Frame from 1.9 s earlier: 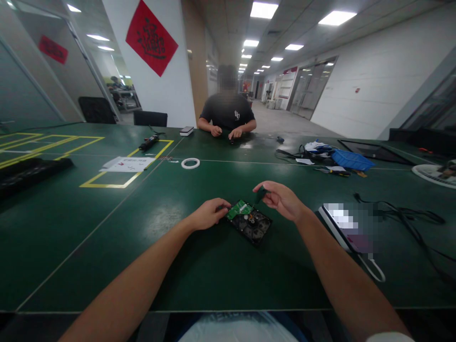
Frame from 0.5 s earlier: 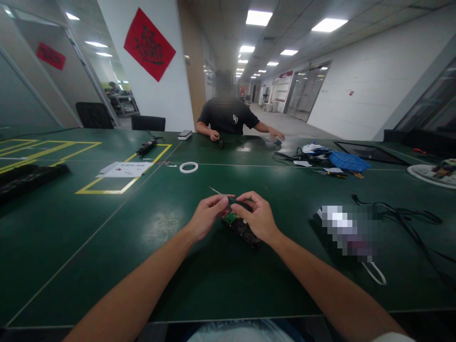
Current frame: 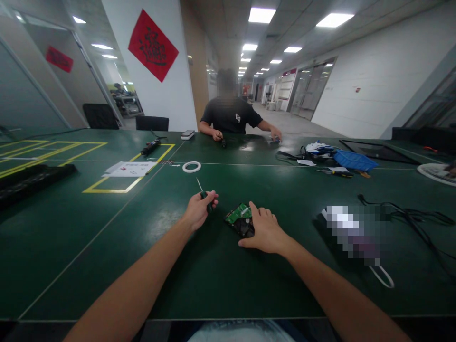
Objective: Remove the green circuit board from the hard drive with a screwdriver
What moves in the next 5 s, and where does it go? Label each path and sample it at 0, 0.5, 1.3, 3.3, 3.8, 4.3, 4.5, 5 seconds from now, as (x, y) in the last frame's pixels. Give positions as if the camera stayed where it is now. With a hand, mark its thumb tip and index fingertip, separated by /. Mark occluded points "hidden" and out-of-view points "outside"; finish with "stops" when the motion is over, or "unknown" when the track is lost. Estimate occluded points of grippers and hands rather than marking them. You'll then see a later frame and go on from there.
black hard drive: (244, 222) (247, 202) (252, 208) hidden hidden (337, 184) (336, 175) (260, 210)
green circuit board: (239, 214) (245, 195) (248, 193) hidden hidden (315, 191) stops
screwdriver with dark green handle: (204, 195) (224, 207) (223, 205) (218, 202) (219, 202) (219, 202) (219, 202) (226, 206)
left hand: (216, 191)/(215, 194) (239, 205)/(237, 212) (238, 204)/(238, 212) (230, 200)/(232, 201) (231, 200)/(233, 201) (231, 201)/(232, 202) (232, 201)/(233, 202) (237, 202)/(236, 209)
right hand: (241, 244)/(250, 201) (243, 216)/(258, 189) (264, 191)/(244, 201) unknown

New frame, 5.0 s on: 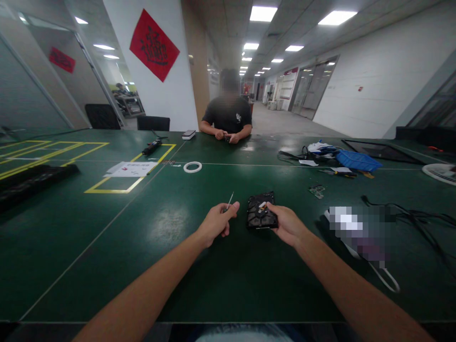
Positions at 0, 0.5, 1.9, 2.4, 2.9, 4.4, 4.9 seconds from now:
black hard drive: (261, 212) (253, 223) (245, 216) (244, 214) (244, 216) (239, 210) (239, 207)
green circuit board: (317, 192) (317, 192) hidden hidden (303, 176) (280, 198) (282, 195)
screwdriver with dark green handle: (227, 207) hidden hidden hidden hidden hidden (216, 202)
left hand: (238, 204)/(237, 210) (256, 248)/(241, 206) (237, 232)/(235, 198) (235, 230)/(234, 197) (233, 233)/(234, 197) (225, 215)/(220, 190) (221, 203)/(220, 207)
right hand: (265, 204)/(263, 204) (266, 212)/(261, 238) unknown

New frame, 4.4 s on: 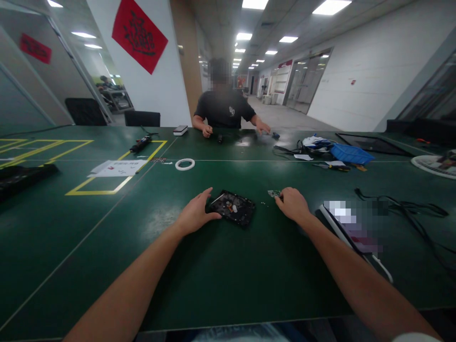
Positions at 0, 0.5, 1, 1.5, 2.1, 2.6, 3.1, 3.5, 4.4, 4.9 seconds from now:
green circuit board: (275, 194) (277, 191) (250, 197) (224, 211) (225, 213) (225, 213) (226, 211) (238, 211) (240, 214) (229, 212)
screwdriver with dark green handle: hidden (209, 201) (217, 204) (208, 200) (210, 201) (211, 202) (212, 196) (253, 202) (269, 199) (261, 200)
left hand: (219, 214)/(213, 187) (214, 201)/(213, 205) (222, 206)/(215, 193) (217, 201)/(217, 205) (221, 203)/(218, 205) (223, 205)/(218, 205) (222, 197)/(227, 196) (247, 227)/(244, 198) (236, 220)/(242, 213) (241, 225)/(231, 207)
right hand: (276, 196)/(279, 196) (279, 194)/(282, 181) (256, 200)/(251, 195) (233, 220)/(226, 212) (238, 224)/(225, 214) (232, 226)/(225, 213) (231, 224)/(230, 213) (250, 206)/(251, 201) (267, 203)/(267, 202) (261, 202)/(260, 202)

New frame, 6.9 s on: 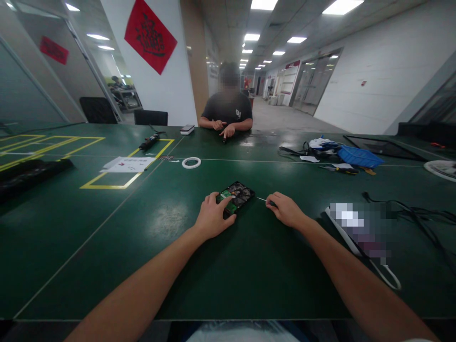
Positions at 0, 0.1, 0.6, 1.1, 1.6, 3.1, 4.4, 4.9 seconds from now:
black hard drive: (236, 198) (235, 197) (235, 197) (235, 198) (235, 197) (231, 197) (232, 216) (238, 222)
green circuit board: (229, 202) (228, 202) (228, 202) (228, 202) (228, 201) (220, 188) (234, 203) (236, 204)
screwdriver with dark green handle: (269, 201) (269, 201) (267, 201) (270, 198) (273, 198) (277, 195) (273, 194) (251, 203)
left hand: (234, 215)/(232, 195) (234, 215)/(232, 195) (234, 215)/(232, 195) (234, 214)/(232, 195) (233, 214)/(232, 195) (244, 202)/(227, 190) (230, 206)/(233, 199) (234, 221)/(241, 208)
right hand: (269, 205)/(267, 205) (269, 205)/(267, 205) (271, 204)/(268, 204) (268, 203)/(266, 203) (270, 202)/(269, 203) (274, 198)/(273, 199) (265, 198)/(265, 198) (243, 211)/(244, 211)

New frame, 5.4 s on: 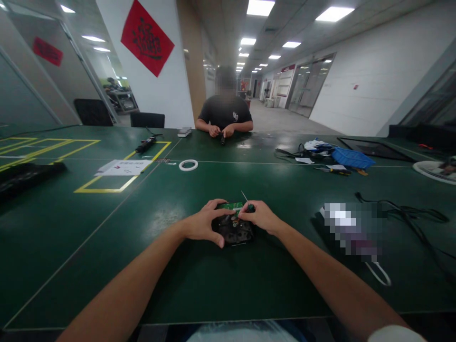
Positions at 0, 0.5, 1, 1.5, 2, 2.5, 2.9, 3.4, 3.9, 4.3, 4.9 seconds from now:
screwdriver with dark green handle: (249, 205) (249, 209) (252, 206) (250, 206) (251, 206) (262, 193) (270, 189) (270, 187) (257, 196) stops
left hand: (223, 245)/(235, 211) (223, 256)/(235, 210) unknown
right hand: (240, 214)/(241, 213) (242, 214)/(243, 212) (243, 210)/(244, 210) (242, 211)/(243, 211) (242, 211)/(243, 211) (257, 198)/(259, 188) (267, 191)/(271, 185) (265, 189)/(273, 179) (256, 198)/(261, 181) (255, 198)/(261, 181) (252, 197)/(260, 183)

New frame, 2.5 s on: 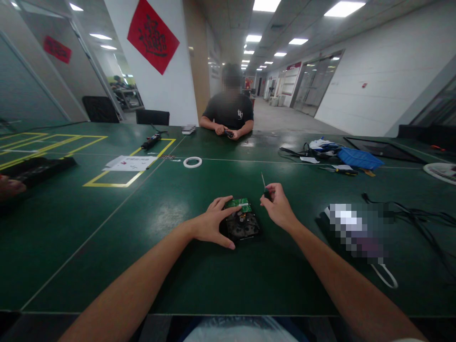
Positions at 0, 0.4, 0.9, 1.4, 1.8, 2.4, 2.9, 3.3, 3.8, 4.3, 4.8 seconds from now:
screwdriver with dark green handle: (266, 191) (275, 188) (274, 186) (262, 194) stops
left hand: (231, 249)/(242, 206) (237, 232)/(242, 207) stops
right hand: (261, 196)/(264, 186) (272, 189)/(275, 183) (270, 188)/(278, 178) (260, 196)/(266, 179) (260, 196)/(266, 179) (257, 195)/(265, 181) (258, 194)/(267, 182) (260, 193)/(266, 184) (257, 196)/(265, 184) (259, 197)/(263, 185) (262, 195)/(266, 185)

